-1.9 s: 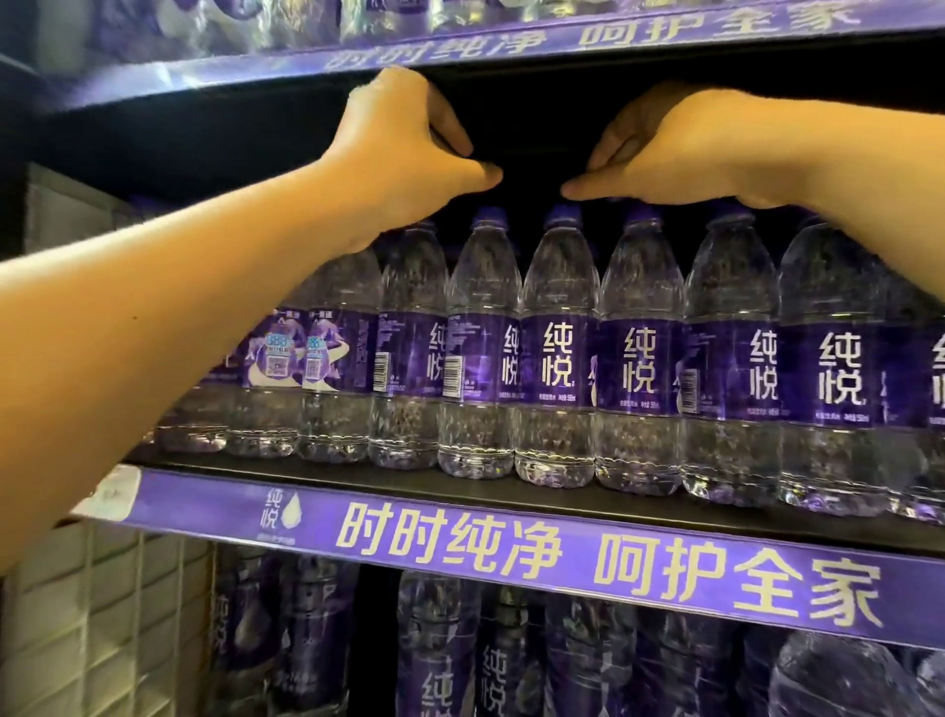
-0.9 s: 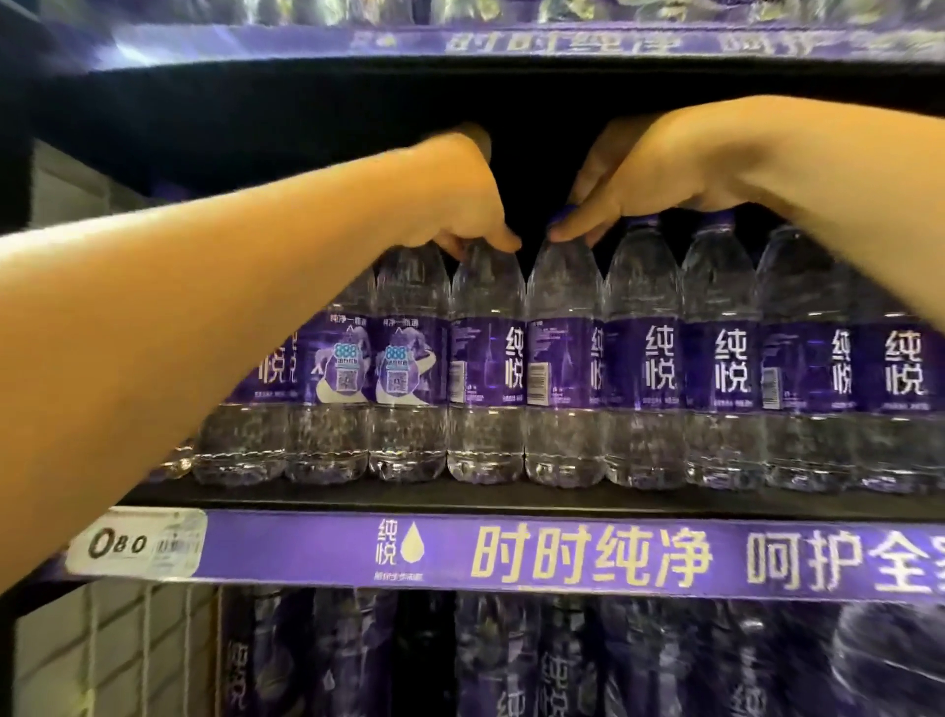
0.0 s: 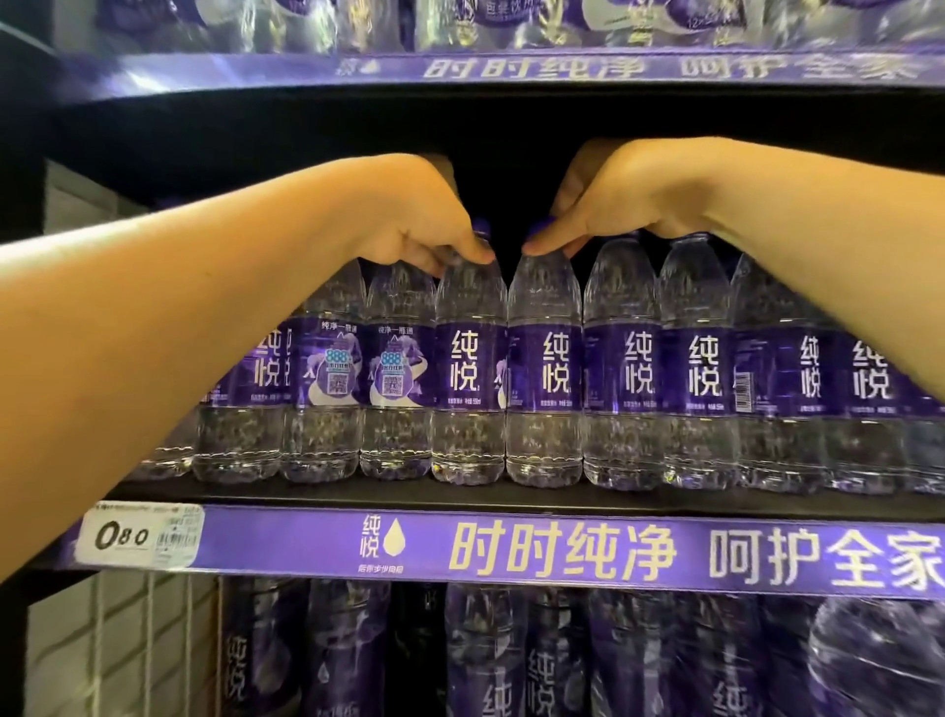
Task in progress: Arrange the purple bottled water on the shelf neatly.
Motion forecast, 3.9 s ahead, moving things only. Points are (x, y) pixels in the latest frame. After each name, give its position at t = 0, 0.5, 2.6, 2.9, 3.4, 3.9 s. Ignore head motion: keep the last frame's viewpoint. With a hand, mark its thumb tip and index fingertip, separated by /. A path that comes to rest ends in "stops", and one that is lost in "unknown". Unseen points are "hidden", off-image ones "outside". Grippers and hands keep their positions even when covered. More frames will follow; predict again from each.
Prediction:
left hand: (496, 267)/(488, 234) (503, 268)/(489, 227) (360, 259)/(339, 210) (356, 252)/(349, 202) (349, 258)/(347, 204) (356, 257)/(356, 208)
right hand: (528, 261)/(527, 248) (525, 257)/(541, 228) (368, 255)/(371, 235) (372, 242)/(380, 218) (356, 234)/(379, 208) (346, 231)/(377, 213)

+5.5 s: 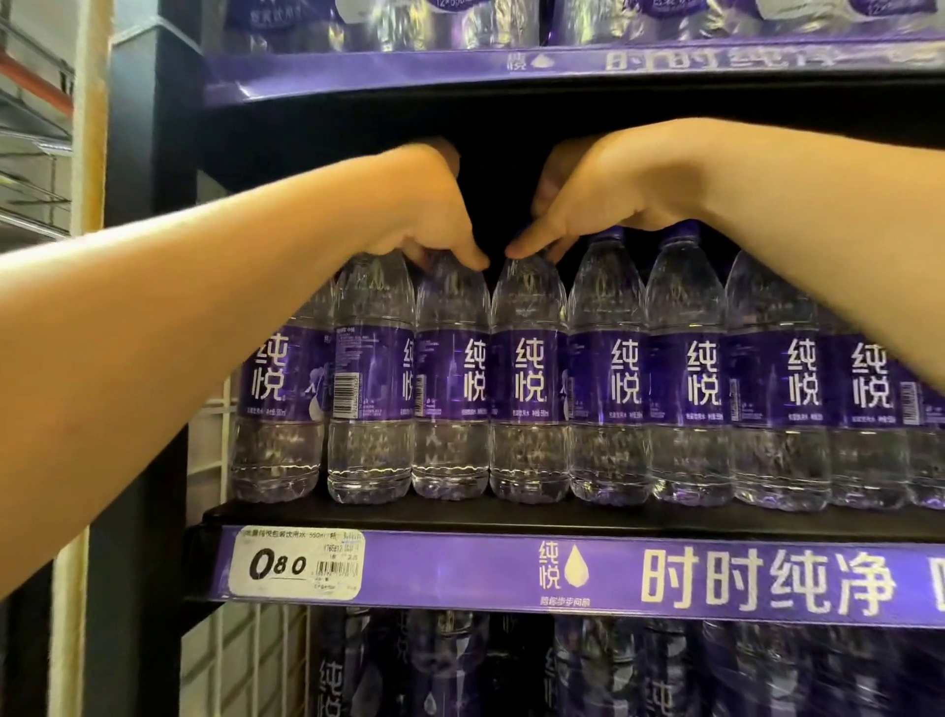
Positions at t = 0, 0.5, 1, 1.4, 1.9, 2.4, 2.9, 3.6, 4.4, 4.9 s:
small purple-label water bottle: (282, 381) (282, 381) (282, 381) (282, 381) (280, 368) (290, 369) (290, 368) (295, 368) (291, 364) (279, 428)
small purple-label water bottle: (371, 373) (371, 373) (371, 373) (371, 373) (375, 368) (380, 368) (382, 366) (387, 366) (390, 362) (363, 415)
right hand: (507, 262)/(522, 238) (519, 264)/(528, 241) (507, 257)/(522, 236) (457, 218)/(479, 197) (358, 229)/(371, 224) (361, 233)/(364, 228) (334, 235)/(346, 219) (353, 244)/(363, 241) (352, 231)/(366, 224) unknown

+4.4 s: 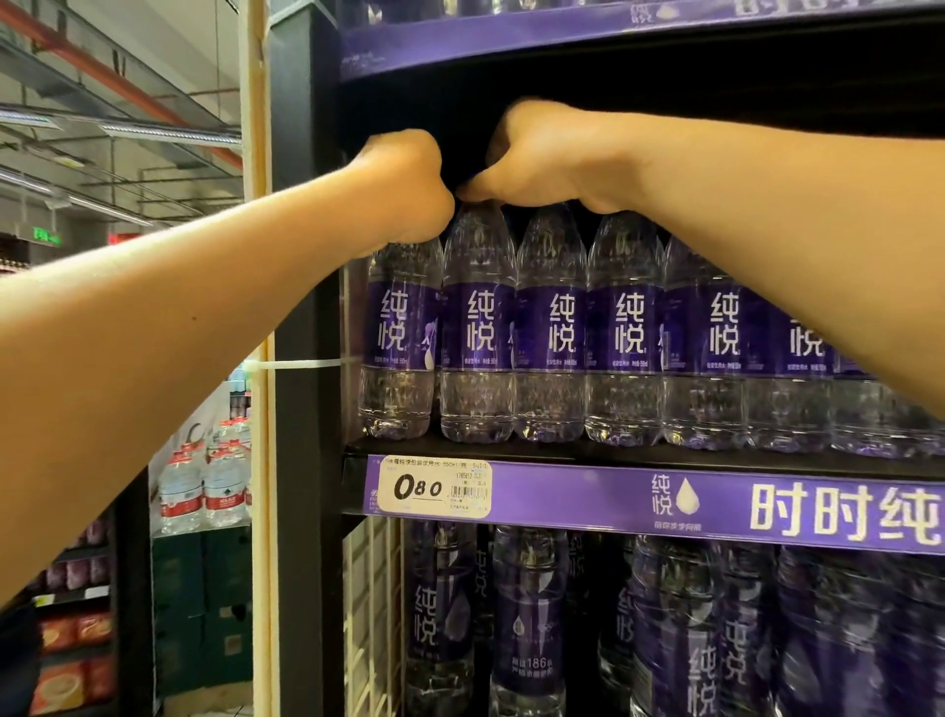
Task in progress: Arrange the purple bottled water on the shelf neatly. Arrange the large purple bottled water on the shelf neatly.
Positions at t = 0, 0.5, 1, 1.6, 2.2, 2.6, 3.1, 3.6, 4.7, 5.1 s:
small purple-label water bottle: (400, 321) (391, 382) stops
small purple-label water bottle: (478, 321) (449, 363) stops
large purple-label water bottle: (529, 618) (529, 618) (529, 618) (529, 618) (537, 596) (541, 590) (547, 590) (553, 588) (551, 584) (553, 575)

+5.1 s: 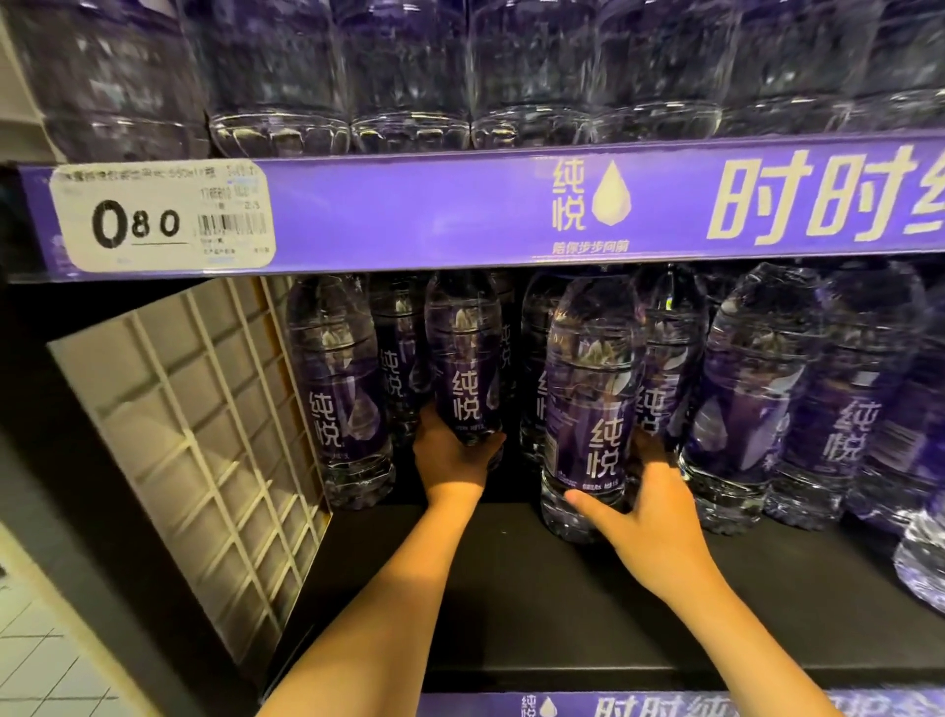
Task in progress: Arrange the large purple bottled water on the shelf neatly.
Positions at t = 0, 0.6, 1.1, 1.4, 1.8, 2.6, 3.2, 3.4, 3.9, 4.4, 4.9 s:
large purple-label water bottle: (591, 407) (594, 401) (583, 401) (529, 409) (491, 402) (464, 384) stops
large purple-label water bottle: (667, 370) (667, 370) (667, 370) (667, 370) (667, 370) (667, 370) (667, 370) (667, 370) (693, 377) (689, 385) (689, 390)
left hand: (505, 430)/(447, 399) (515, 417)/(458, 390) (531, 491)/(510, 448) (524, 502)/(481, 442) (497, 493)/(462, 443) (467, 466)/(440, 422) (507, 486)/(472, 468) (628, 491)/(577, 482) (660, 467)/(646, 467) (690, 454)/(603, 401) (684, 459)/(574, 414)
right hand: (571, 493)/(611, 465) (568, 490)/(608, 455) (557, 496)/(611, 479) (502, 513)/(555, 481) (486, 504)/(517, 457) (476, 470)/(493, 418) (565, 497)/(572, 455) (652, 498)/(661, 460) (768, 481)/(836, 487) (735, 470)/(820, 489) (711, 470)/(791, 479)

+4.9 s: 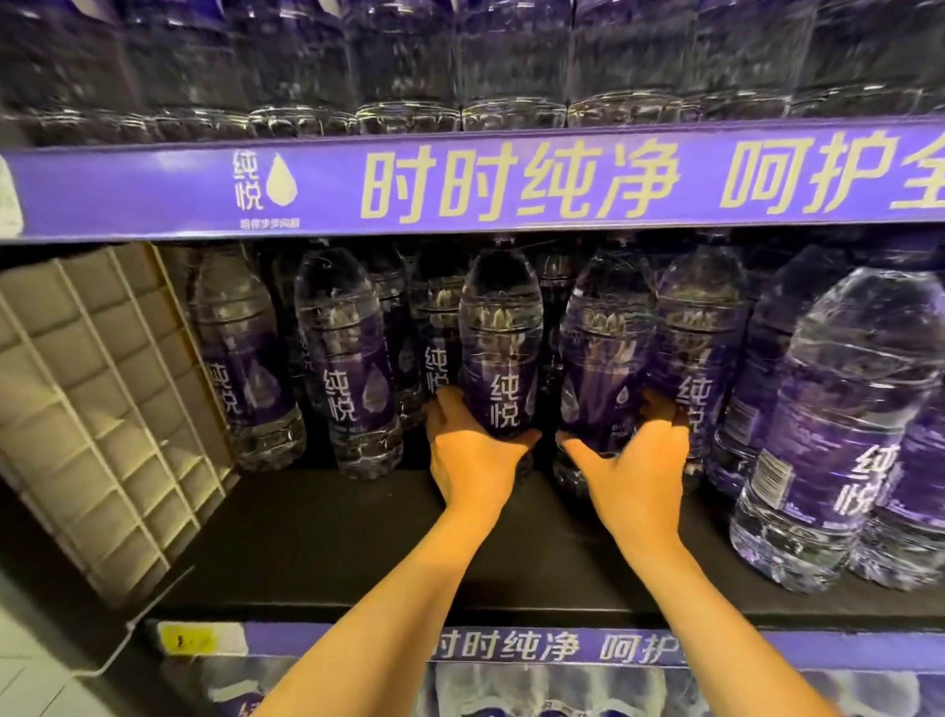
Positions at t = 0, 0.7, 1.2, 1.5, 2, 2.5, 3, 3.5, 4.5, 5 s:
large purple-label water bottle: (502, 359) (520, 348) (445, 340) stops
large purple-label water bottle: (605, 370) (604, 362) (602, 363) (596, 370) (594, 373) (602, 378) (582, 377) (594, 368) (591, 360) (599, 365)
left hand: (544, 429)/(454, 387) (553, 406)/(475, 376) (648, 374)/(573, 329) (618, 373)/(575, 332) (656, 315)/(591, 275) (608, 329)/(621, 294) (638, 304)/(585, 265) (640, 324)/(591, 259) (642, 316)/(593, 252) (648, 307)/(588, 239)
right hand: (565, 439)/(627, 446) (570, 438)/(628, 442) (598, 455)/(634, 450) (610, 445)/(648, 446) (563, 456)/(631, 439) (592, 461)/(621, 423) (554, 453)/(621, 435) (584, 441)/(629, 438) (671, 445)/(709, 423) (671, 439)/(721, 409)

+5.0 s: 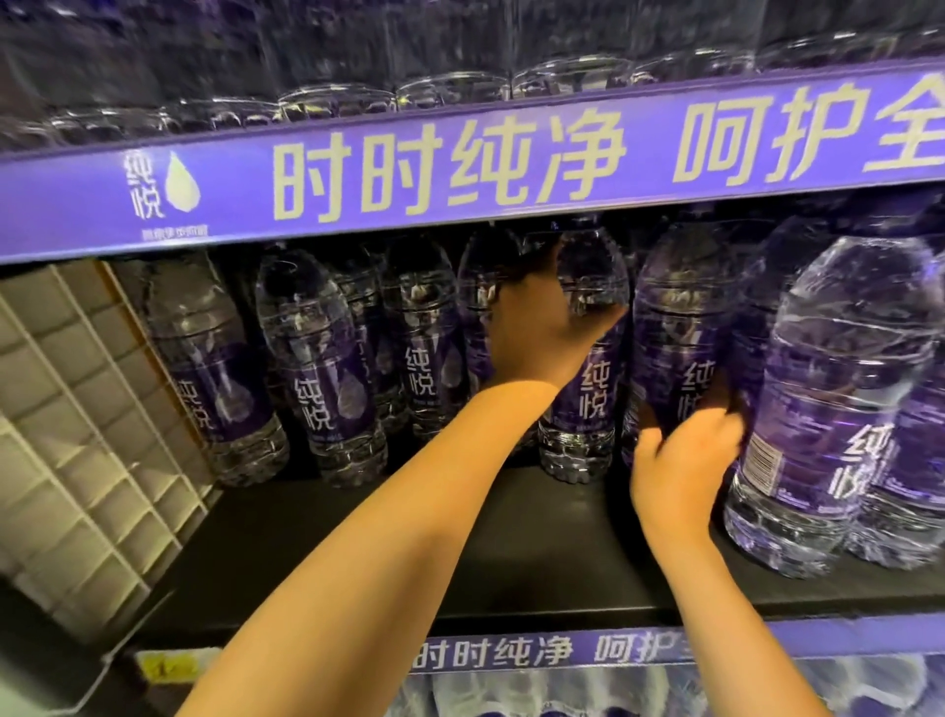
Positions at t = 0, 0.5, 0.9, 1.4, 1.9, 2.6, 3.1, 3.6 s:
large purple-label water bottle: (211, 373) (211, 373) (211, 373) (211, 373) (203, 364) (246, 365) (271, 354) (269, 353)
large purple-label water bottle: (320, 367) (320, 367) (323, 363) (344, 358) (340, 360) stops
large purple-label water bottle: (583, 355) (498, 339) stops
large purple-label water bottle: (681, 347) (580, 347) stops
left hand: (625, 293)/(560, 225) (449, 388)/(423, 372) (362, 448)/(319, 433) (370, 437)/(321, 414) (263, 454)/(216, 451) (292, 441)/(237, 424) (315, 425)/(264, 405) (312, 437)/(276, 427)
right hand: (660, 427)/(710, 393) (555, 436)/(590, 398) (378, 448)/(406, 466) (373, 449)/(382, 435) (368, 452)/(381, 442) (359, 453)/(379, 463) (352, 452)/(377, 429) (366, 445)/(390, 443)

